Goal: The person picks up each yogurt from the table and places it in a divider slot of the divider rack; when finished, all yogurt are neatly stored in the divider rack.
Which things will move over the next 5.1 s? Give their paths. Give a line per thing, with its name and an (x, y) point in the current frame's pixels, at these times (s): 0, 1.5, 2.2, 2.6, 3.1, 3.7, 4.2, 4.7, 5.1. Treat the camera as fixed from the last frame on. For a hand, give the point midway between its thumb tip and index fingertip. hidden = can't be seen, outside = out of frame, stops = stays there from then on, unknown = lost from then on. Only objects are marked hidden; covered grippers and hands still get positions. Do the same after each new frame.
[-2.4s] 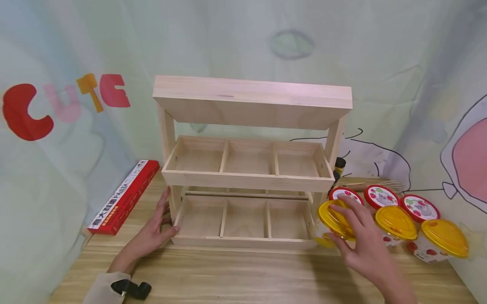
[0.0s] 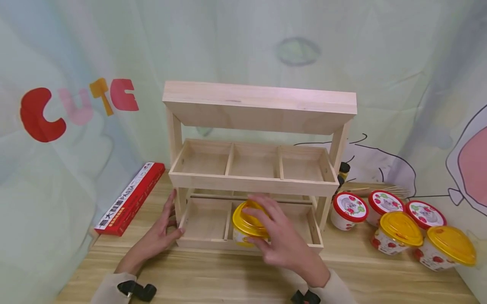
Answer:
yellow-lidded yogurt cup: (249, 223) (203, 217) stops
right hand: (236, 224) (193, 219) (198, 224) (229, 222) (273, 220) (324, 218) (360, 221) (380, 227) (382, 231)

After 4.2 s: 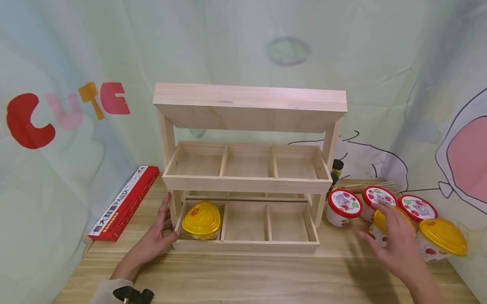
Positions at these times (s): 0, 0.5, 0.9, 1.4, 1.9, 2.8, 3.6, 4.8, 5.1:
yellow-lidded yogurt cup: (388, 225) (388, 226) (389, 225) (391, 227) (384, 220) (335, 220) (294, 218) (255, 216) (253, 218)
right hand: (355, 218) (374, 222) (376, 226) (382, 226) (375, 221) (326, 223) (286, 222) (249, 220) (247, 223)

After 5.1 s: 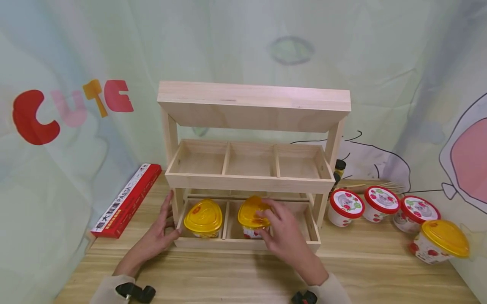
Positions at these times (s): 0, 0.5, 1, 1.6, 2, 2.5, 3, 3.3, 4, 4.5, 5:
yellow-lidded yogurt cup: (441, 241) (441, 241) (441, 241) (441, 241) (441, 241) (441, 241) (438, 237) (438, 238) (438, 238) (443, 235) (421, 224)
right hand: (249, 222) (246, 226) (263, 221) (317, 217) (357, 217) (392, 221) (420, 228) (423, 233) (424, 235) (428, 229) (402, 224)

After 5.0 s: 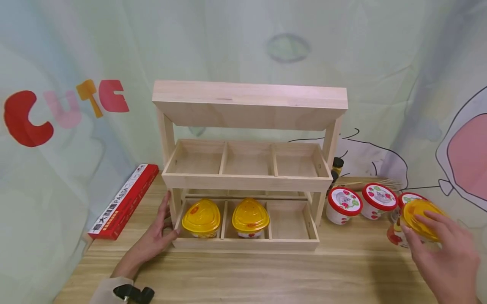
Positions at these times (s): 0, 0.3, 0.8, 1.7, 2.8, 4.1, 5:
yellow-lidded yogurt cup: (419, 222) (394, 218) (350, 214) (308, 214) (298, 221) stops
right hand: (400, 221) (376, 221) (333, 223) (292, 224) (282, 228) (335, 207) (332, 207)

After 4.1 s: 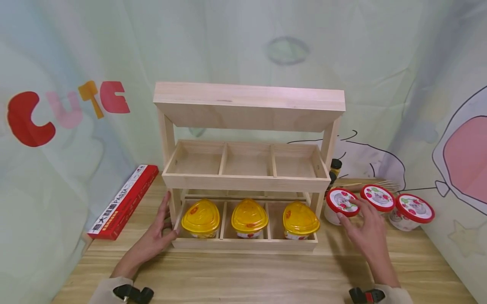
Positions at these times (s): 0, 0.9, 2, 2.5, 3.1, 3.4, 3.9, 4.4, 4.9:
red-lidded white yogurt cup: (341, 206) (340, 206) (364, 171) (354, 155) (322, 149) (304, 149) (278, 147) (254, 146) (235, 144)
right hand: (334, 207) (330, 207) (355, 176) (347, 163) (316, 156) (297, 154) (272, 153) (249, 153) (231, 151)

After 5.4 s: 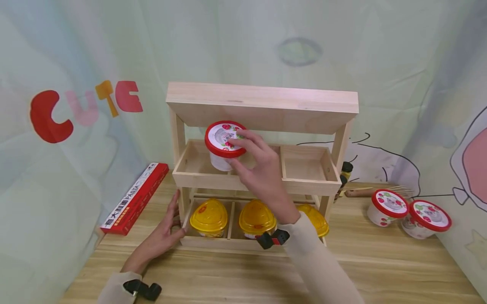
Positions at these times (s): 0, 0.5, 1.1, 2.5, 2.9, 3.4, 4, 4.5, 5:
red-lidded white yogurt cup: (225, 144) (212, 144) (208, 155) stops
right hand: (221, 151) (207, 151) (202, 163) (270, 159) (290, 159) (313, 162) (335, 170) (360, 173) (379, 181)

